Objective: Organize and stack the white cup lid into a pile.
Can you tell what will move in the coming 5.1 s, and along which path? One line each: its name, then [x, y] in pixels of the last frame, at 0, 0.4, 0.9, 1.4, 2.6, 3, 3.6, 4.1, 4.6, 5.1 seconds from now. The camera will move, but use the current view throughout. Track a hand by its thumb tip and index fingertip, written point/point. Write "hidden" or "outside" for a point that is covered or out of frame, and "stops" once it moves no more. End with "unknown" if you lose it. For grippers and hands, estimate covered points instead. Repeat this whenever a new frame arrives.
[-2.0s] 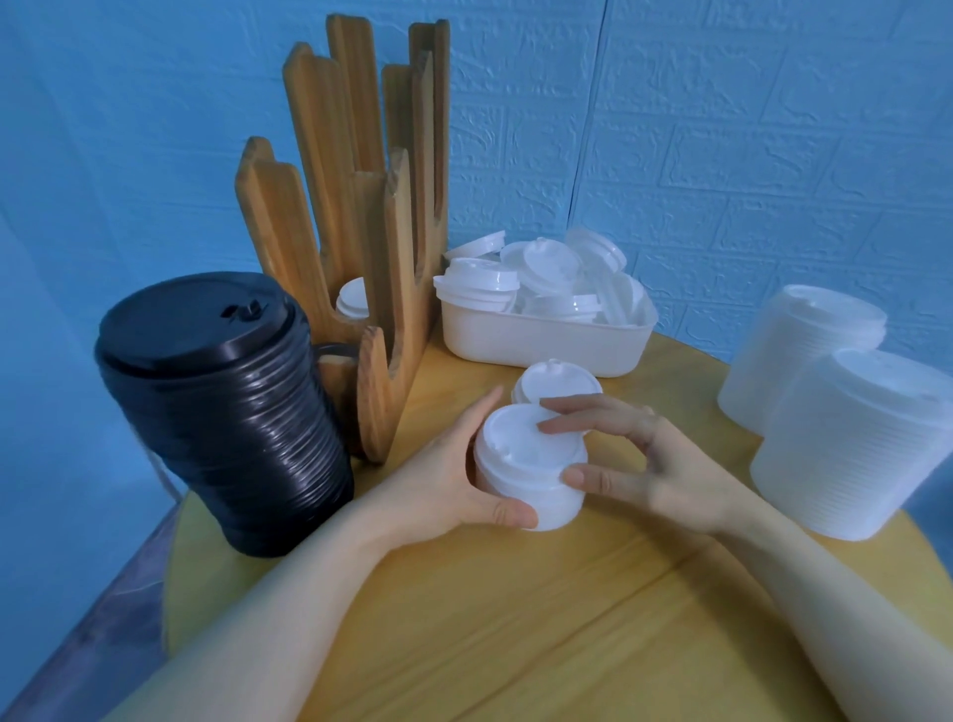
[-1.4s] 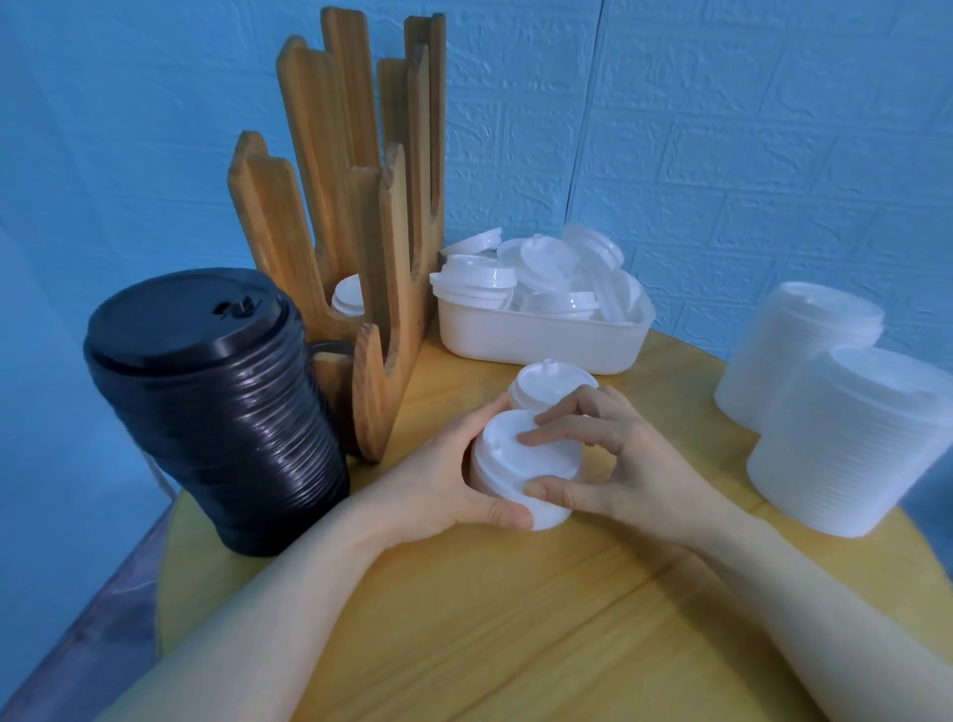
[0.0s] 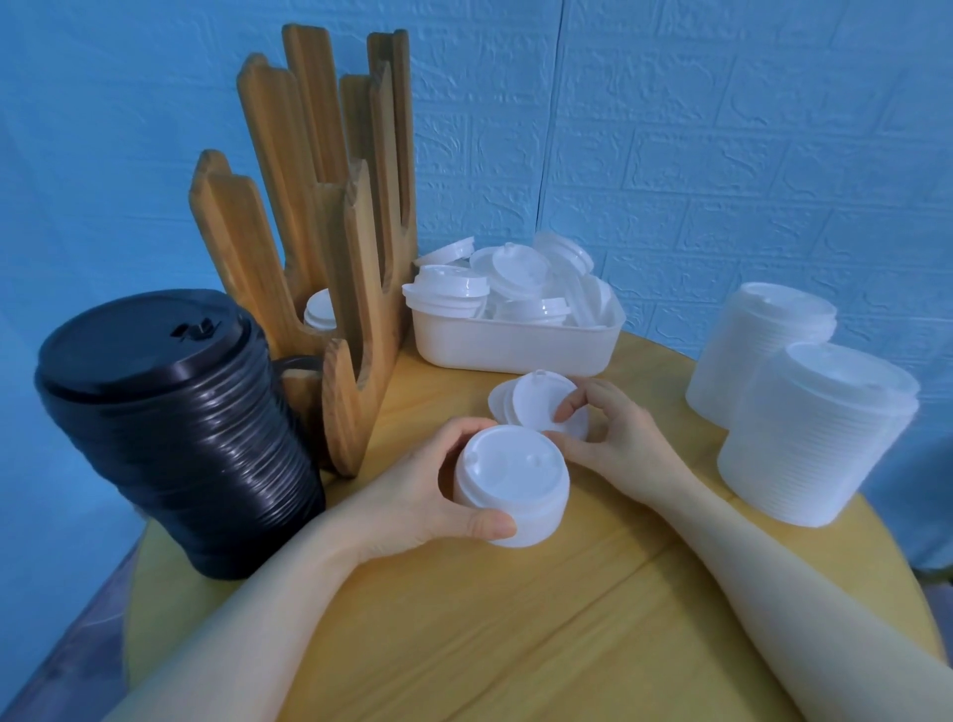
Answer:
short stack of white cup lids: [512, 485] [503, 478] [501, 484] [504, 484] [510, 480] [507, 476] [503, 481] [491, 483] [492, 480] [499, 485]
white cup lid: [546, 405] [557, 410] [522, 443] [505, 450] [510, 456] [507, 452] [481, 455] hidden hidden hidden
white cup lid: [502, 400] [502, 400] [502, 400] [502, 400] [502, 400] [574, 380] [547, 423] [535, 462] [537, 449] [513, 443]
left hand: [513, 533]/[504, 435] [501, 517]/[487, 414] [512, 521]/[490, 407] [501, 528]/[486, 407] [513, 511]/[507, 411] [517, 511]/[499, 413] [510, 493]/[499, 385] [515, 498]/[511, 409] [512, 494]/[509, 406] [500, 515]/[464, 373]
right hand: [539, 440]/[565, 422] [565, 443]/[569, 369] [517, 485]/[512, 437] [516, 491]/[488, 464] [568, 438]/[551, 411] [591, 394]/[587, 395] [588, 384]/[558, 393] [517, 442]/[533, 392] [517, 453]/[525, 406] [532, 473]/[500, 419]

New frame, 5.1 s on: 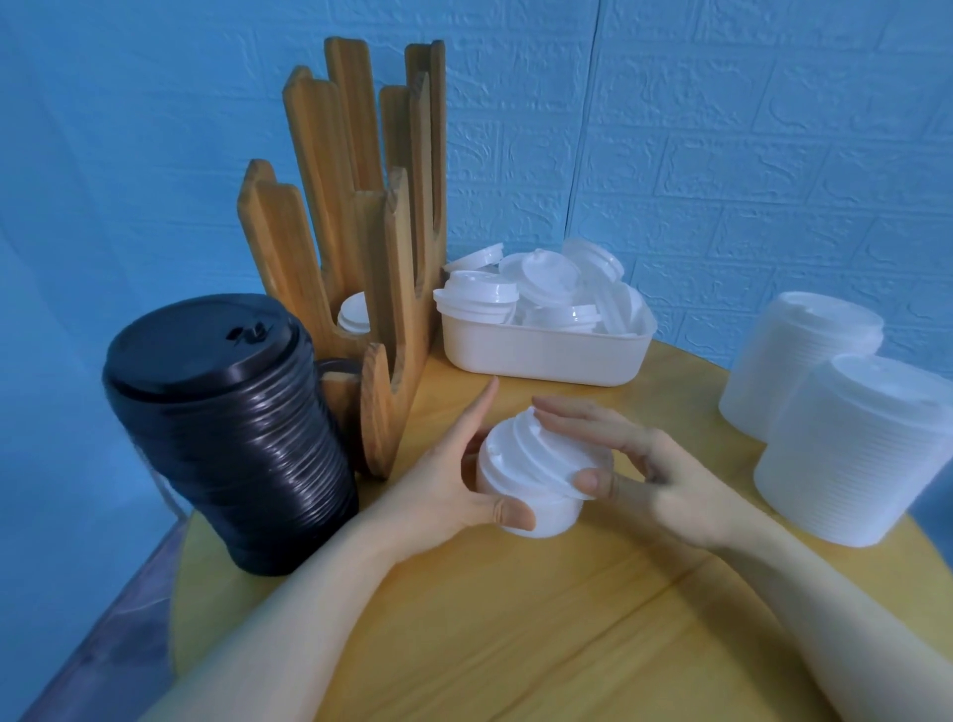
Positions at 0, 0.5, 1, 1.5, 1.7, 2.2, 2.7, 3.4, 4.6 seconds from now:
short stack of white cup lids: [530, 491] [533, 487] [529, 473] [531, 472] [521, 459] [507, 436] [524, 451] [536, 476] [536, 478]
white cup lid: [558, 451] [533, 453] [530, 446] [531, 445] [519, 432] [502, 408] [523, 426] hidden hidden
white cup lid: [474, 258] [474, 258] [474, 258] [474, 258] [474, 258] [468, 260] [528, 246] [540, 411] [536, 436]
left hand: [531, 522]/[496, 378] [534, 527]/[500, 383] [546, 505]/[516, 404] [545, 502]/[514, 404] [547, 487]/[508, 396] [519, 468]/[487, 373] [538, 491]/[506, 387] [542, 501]/[534, 393] [541, 506]/[510, 385]
right hand: [565, 481]/[532, 426] [532, 493]/[511, 454] [567, 391]/[547, 374] [563, 356]/[549, 326] [545, 304]/[535, 280] [475, 251]/[472, 243] [564, 226]/[560, 235] [586, 410]/[572, 371] [533, 453]/[523, 425]

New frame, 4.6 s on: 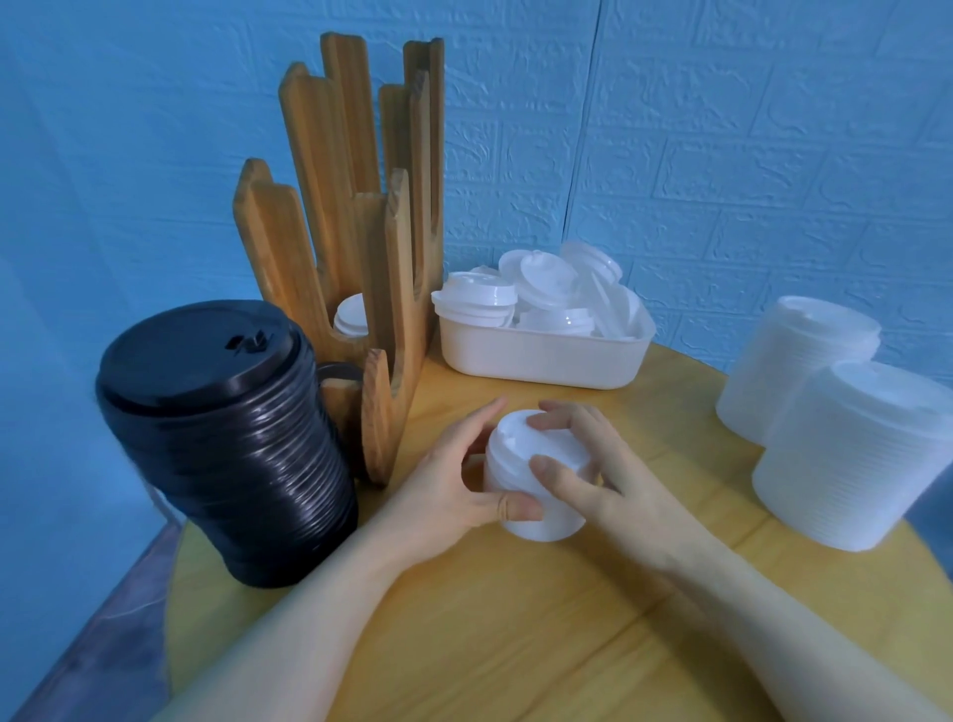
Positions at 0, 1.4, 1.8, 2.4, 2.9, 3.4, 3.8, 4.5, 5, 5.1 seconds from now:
short stack of white cup lids: [538, 485] [542, 450] [544, 452] stops
white cup lid: [539, 444] [542, 425] [547, 428] [544, 428] hidden hidden hidden hidden hidden hidden
white cup lid: [591, 260] [591, 260] [586, 259] [587, 268] [560, 399] [555, 418] [558, 415] [546, 428] stops
left hand: [544, 514]/[511, 390] [554, 474]/[524, 390] [551, 480]/[525, 397] [566, 481]/[524, 380] [557, 473]/[536, 371] [555, 474]/[527, 363] [564, 476]/[523, 356] [564, 489]/[521, 366] [553, 478]/[529, 391] [553, 486]/[530, 396]
right hand: [537, 461]/[525, 432] [600, 302]/[614, 270] [597, 257]/[596, 245] [632, 260]/[630, 253] [605, 372]/[580, 380] [572, 456]/[562, 377] [544, 434]/[531, 393] [536, 467]/[511, 429] [568, 394]/[548, 377] [574, 364]/[566, 341]

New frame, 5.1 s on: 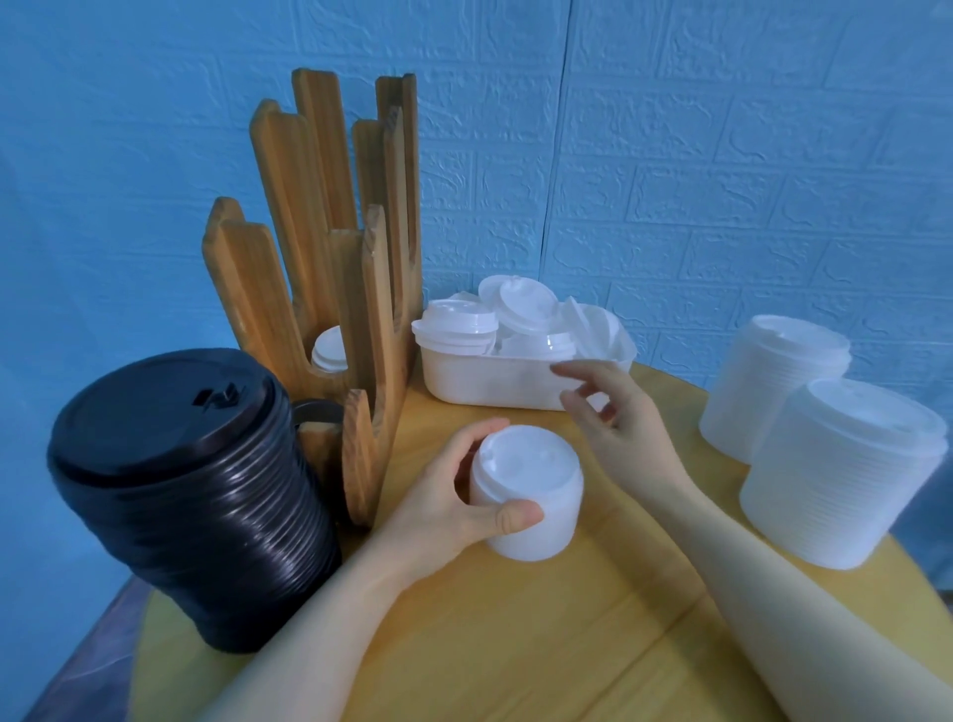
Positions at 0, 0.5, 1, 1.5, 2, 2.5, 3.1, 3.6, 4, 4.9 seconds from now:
short stack of white cup lids: [527, 491] [529, 498] [577, 593] outside outside outside outside outside outside outside
white plastic tub of lids: [524, 368] [525, 371] [546, 419] [615, 566] [659, 688] stops
white cup lid: [527, 462] [529, 468] [577, 555] outside outside outside hidden hidden hidden hidden
white cup lid: [582, 327] [582, 327] [582, 327] [582, 327] [582, 327] [712, 471] [711, 658] outside outside outside
left hand: [543, 522]/[515, 427] [539, 527]/[513, 433] [595, 644]/[551, 501] outside/[602, 667] outside outside/[686, 717] outside/[688, 699] outside/[691, 715] outside/[668, 704] outside/[684, 715]
right hand: [558, 392]/[549, 369] [564, 370]/[555, 360] [598, 420]/[582, 412] [690, 574]/[666, 565] [780, 667]/[767, 689] [786, 507]/[784, 522] outside/[840, 710] outside outside outside

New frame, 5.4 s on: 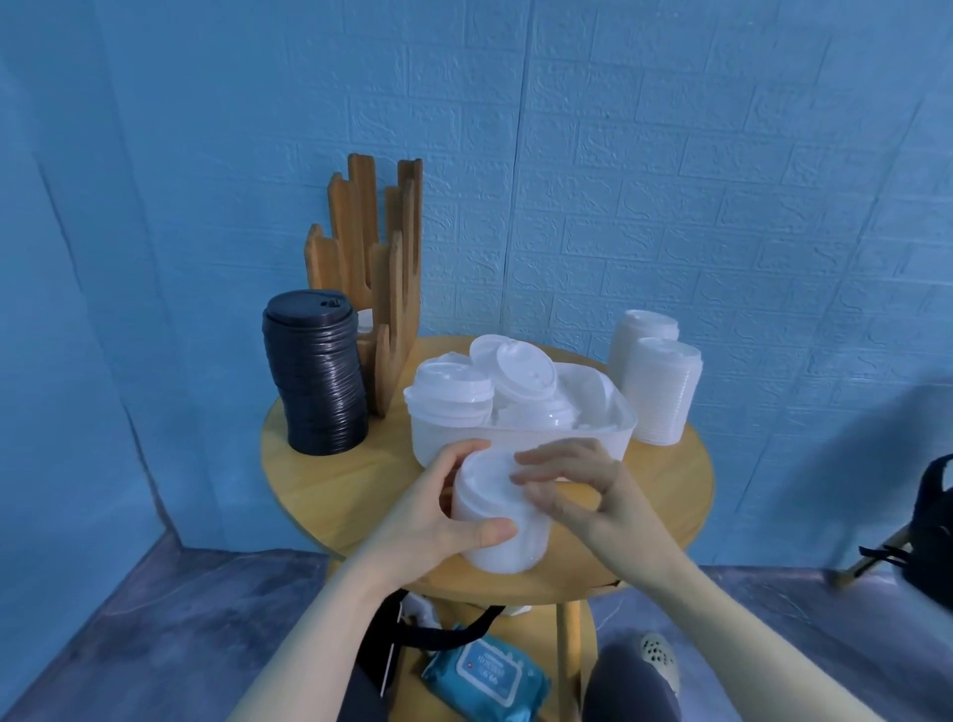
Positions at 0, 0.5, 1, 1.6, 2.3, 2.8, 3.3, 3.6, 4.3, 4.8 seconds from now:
white cup lid: [451, 383] [452, 384] [471, 367] [515, 478] [516, 477] [512, 479] [510, 477] [510, 475] hidden hidden
white cup lid: hidden hidden [445, 403] [445, 403] [445, 403] [445, 403] [445, 399] [501, 374] [530, 455] [528, 468]
left hand: [515, 534]/[494, 448] [517, 532]/[494, 444] [518, 532]/[494, 445] [529, 541]/[500, 435] [527, 546]/[498, 434] [526, 537]/[503, 443] [521, 535]/[500, 439] [521, 526]/[495, 431] [524, 522]/[500, 422] [522, 518]/[504, 428]
right hand: [521, 486]/[509, 473] [469, 394]/[466, 378] [503, 376]/[503, 372] [514, 504]/[532, 491] [486, 507]/[500, 455] [513, 509]/[504, 469] [470, 417]/[468, 409] [537, 378]/[533, 375] [574, 458]/[570, 442] [550, 489]/[529, 445]

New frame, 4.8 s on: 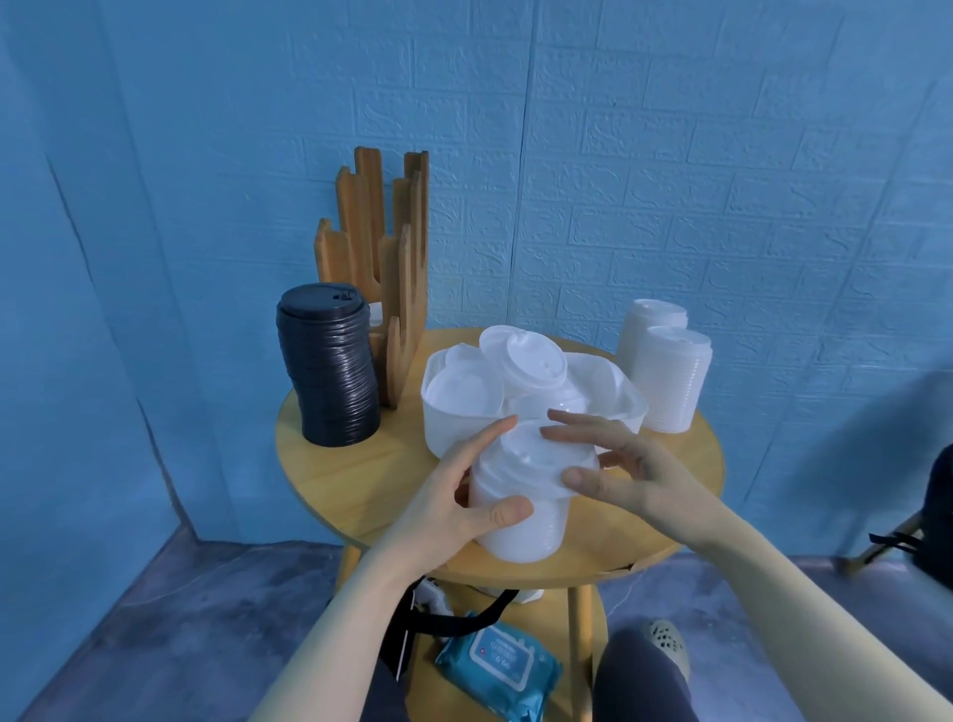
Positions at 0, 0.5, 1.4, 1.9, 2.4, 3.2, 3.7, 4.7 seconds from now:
white cup lid: [542, 454] [521, 455] [518, 457] [521, 458] hidden hidden hidden hidden
white cup lid: [535, 360] [535, 360] [535, 360] [538, 355] [538, 437] [524, 451] stops
left hand: [535, 504]/[516, 417] [532, 521]/[486, 402] [533, 494]/[507, 421] [536, 502]/[509, 424] [531, 509]/[495, 415] [528, 513]/[496, 416] [534, 508]/[509, 418] [537, 498]/[509, 413]
right hand: [563, 475]/[542, 433] [513, 485]/[507, 440] [532, 398]/[531, 399] [521, 361]/[552, 329] [554, 459]/[534, 420] [523, 484]/[496, 437] [510, 475]/[492, 448] [550, 408]/[553, 394]

